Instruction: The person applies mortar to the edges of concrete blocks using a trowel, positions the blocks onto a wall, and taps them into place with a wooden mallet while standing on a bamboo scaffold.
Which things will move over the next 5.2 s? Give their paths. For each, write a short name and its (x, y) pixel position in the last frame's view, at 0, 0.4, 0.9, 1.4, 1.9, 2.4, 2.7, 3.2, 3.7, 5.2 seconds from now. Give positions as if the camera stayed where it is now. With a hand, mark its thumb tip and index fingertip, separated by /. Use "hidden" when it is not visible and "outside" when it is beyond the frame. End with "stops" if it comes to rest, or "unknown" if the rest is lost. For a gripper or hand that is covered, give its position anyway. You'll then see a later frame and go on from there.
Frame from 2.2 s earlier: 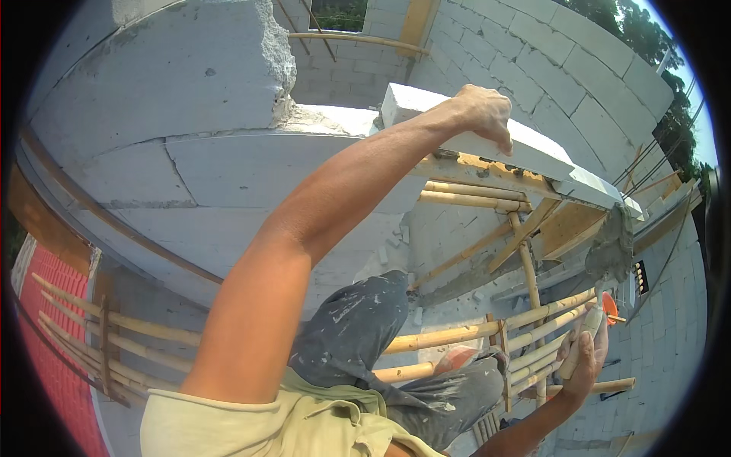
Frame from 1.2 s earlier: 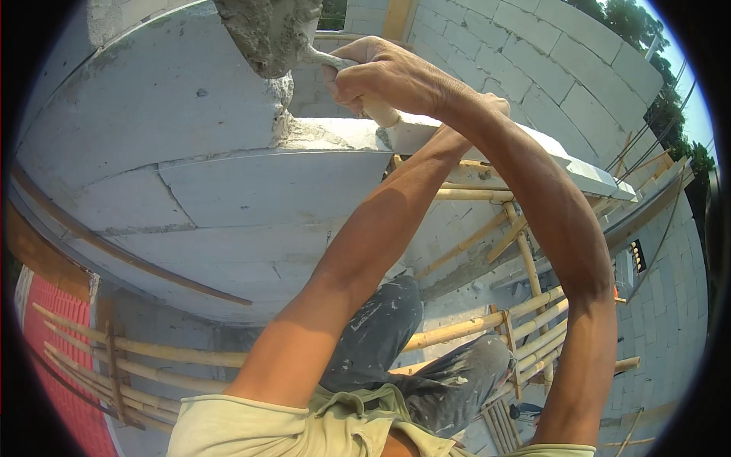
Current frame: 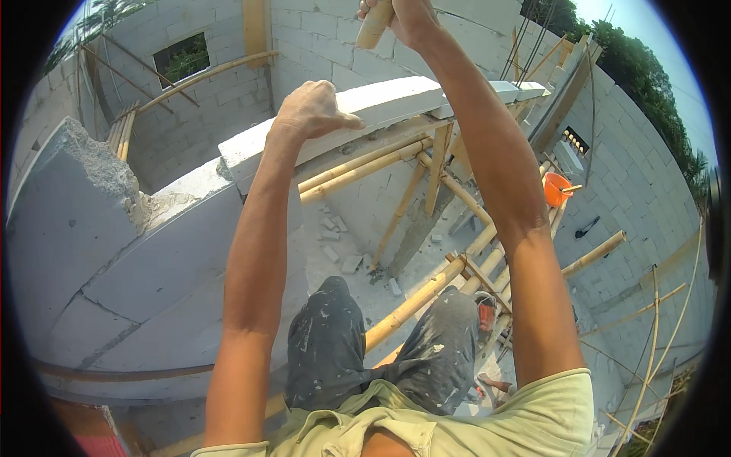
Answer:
wooden-handled trowel: (378, 17) (420, 40) (421, 47) (420, 54) (421, 53) (412, 52) (436, 41) (358, 42) (294, 66) (374, 58)
left hand: (358, 127)/(330, 111) (358, 128)/(328, 109) (360, 139)/(330, 111) (360, 140)/(329, 109) (360, 144)/(329, 113) (358, 140)/(325, 108) (347, 106)/(313, 110) (259, 148)/(243, 142) (263, 145)/(249, 133) (252, 144)/(242, 138)
right hand: outside (420, 10)/(420, 20) (408, 36)/(410, 45) (411, 32)/(411, 41) (413, 34)/(413, 42) (401, 40)/(402, 49) (421, 44)/(425, 60) (363, 8)/(365, 30) (295, 34)/(293, 61) (377, 34)/(379, 48)

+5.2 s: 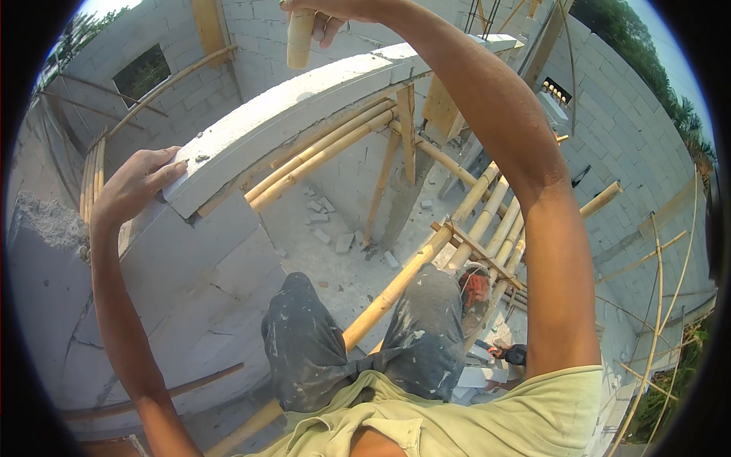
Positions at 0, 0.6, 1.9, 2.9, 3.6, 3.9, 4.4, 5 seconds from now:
wooden-handled trowel: (300, 34) (313, 21) (444, 99) (461, 90) (420, 12) (398, 30) (475, 153) (482, 298)
long white concrete block: (280, 117) (287, 113) (288, 112) (290, 115) (289, 105) (288, 107) stops
left hand: (182, 160)/(178, 153) (235, 165)/(208, 140) (231, 163)/(209, 136) (224, 165)/(209, 133) (227, 161)/(204, 139) (226, 161)/(203, 138) (202, 122)/(200, 122) (152, 105)/(158, 103)
right hand: (296, 8)/(306, 22) (316, 6)/(315, 6) (428, 93)/(422, 97) (443, 78)/(440, 77) outside outside (494, 123)/(499, 100) (492, 318)/(496, 316)

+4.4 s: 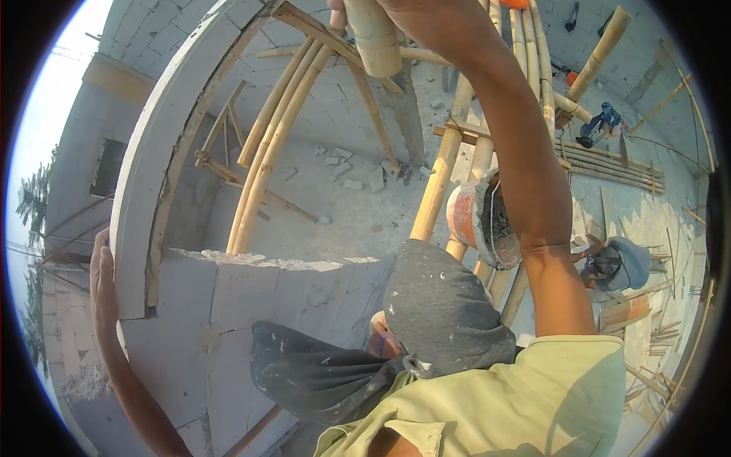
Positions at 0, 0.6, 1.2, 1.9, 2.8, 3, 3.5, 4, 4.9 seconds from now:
wooden-handled trowel: (372, 34) (522, 208) (510, 213) (550, 199) outside outside (202, 41) (195, 37) (126, 250)
left hand: (103, 243)/(116, 227) (77, 255)/(85, 241) (113, 267)/(110, 253) (122, 307)/(113, 293) (121, 302)/(113, 287) (120, 299)/(111, 284) (122, 299)/(114, 284) (121, 294)/(116, 279) (320, 331)/(316, 327)
right hand: outside (543, 232)/(547, 226) (516, 235)/(518, 236) (580, 231)/(567, 222) outside outside (267, 40)/(253, 17) (249, 36)/(242, 13) (153, 208)/(124, 216)

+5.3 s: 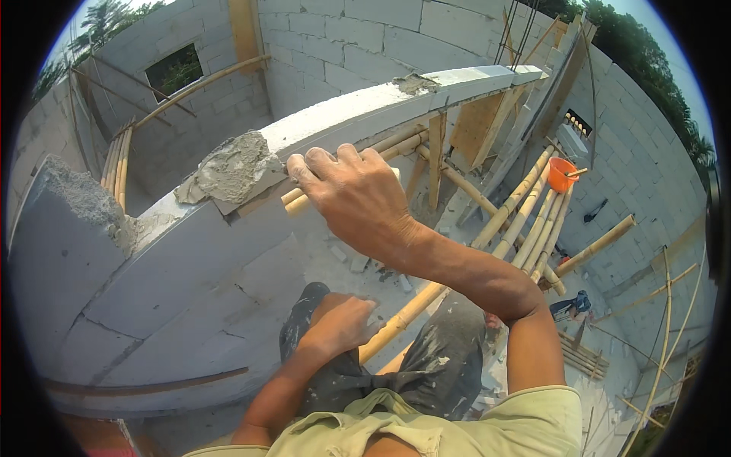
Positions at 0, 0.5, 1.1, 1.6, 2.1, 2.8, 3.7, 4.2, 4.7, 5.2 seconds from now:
wooden-handled trowel: (249, 169) (460, 138) (419, 133) (429, 88) (432, 94) (472, 133) (407, 158) (472, 152) (528, 300) (481, 320)
left hand: (380, 324)/(372, 306) (379, 315)/(370, 299) (380, 312)/(371, 296) (385, 313)/(376, 298) (384, 315)/(376, 298) (381, 314)/(373, 295) (374, 312)/(368, 292) (378, 316)/(371, 300) (370, 323)/(372, 301) (377, 320)/(383, 296)
right hand: (332, 178)/(312, 153) (439, 157)/(446, 149) (393, 163)/(416, 148) (452, 120)/(453, 112) (469, 129)/(464, 110) (455, 138)/(453, 137) (387, 186)/(390, 181) (449, 200)/(446, 192) (519, 331)/(531, 324) (481, 337)/(484, 339)

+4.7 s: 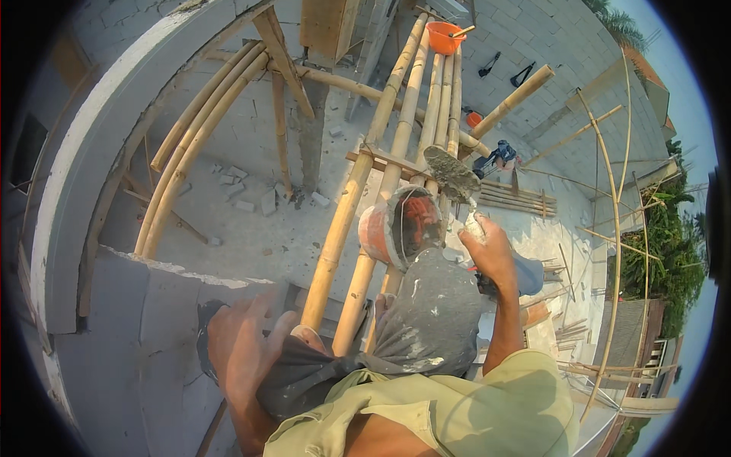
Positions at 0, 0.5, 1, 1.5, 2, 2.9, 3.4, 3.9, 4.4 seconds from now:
wooden-handled trowel: (459, 189) (411, 220) (392, 237) (430, 241) (408, 275) (414, 267) (415, 235) (401, 251) (419, 272)
mortar-stained bucket: (402, 227) (402, 227) (402, 227) (426, 242) (423, 250) (418, 258) (419, 252) (420, 255) (419, 260)
left hand: (285, 316)/(272, 290) (289, 314)/(280, 278) (394, 199)/(366, 194) (422, 242)/(414, 229) (400, 246)/(395, 244) (398, 268)/(388, 262) (384, 249)/(379, 242) (386, 259)/(381, 247) (392, 271)/(384, 263)
right hand: (463, 229)/(473, 214) (421, 239)/(425, 239) (402, 255)/(403, 254) (434, 253)/(437, 251) (417, 283)/(419, 289) (424, 292)/(427, 290) (422, 265)/(423, 261) (414, 272)/(416, 263) (425, 290)/(428, 283)

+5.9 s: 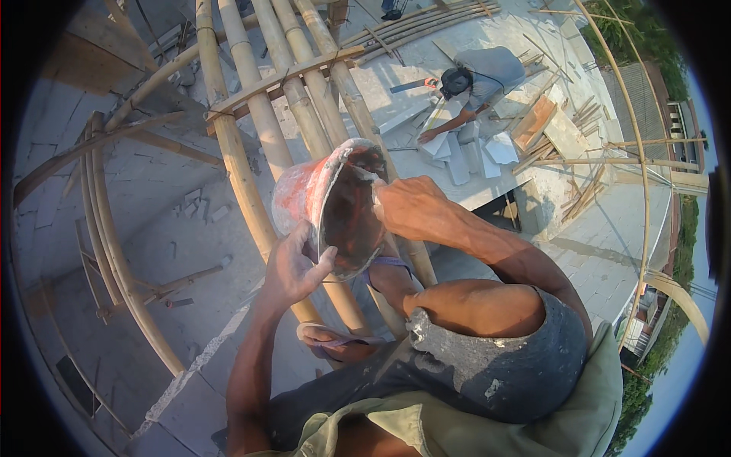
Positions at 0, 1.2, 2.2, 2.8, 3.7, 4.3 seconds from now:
wooden-handled trowel: (363, 177) (353, 204) (277, 259) hidden hidden hidden
mortar-stained bucket: (333, 208) (329, 205) (172, 231) hidden hidden hidden
left hand: (331, 249)/(318, 239) (323, 242)/(311, 233) (144, 293)/(153, 310) unknown
right hand: (383, 213)/(394, 208) (363, 222)/(370, 215) (367, 338)/(370, 283) unknown

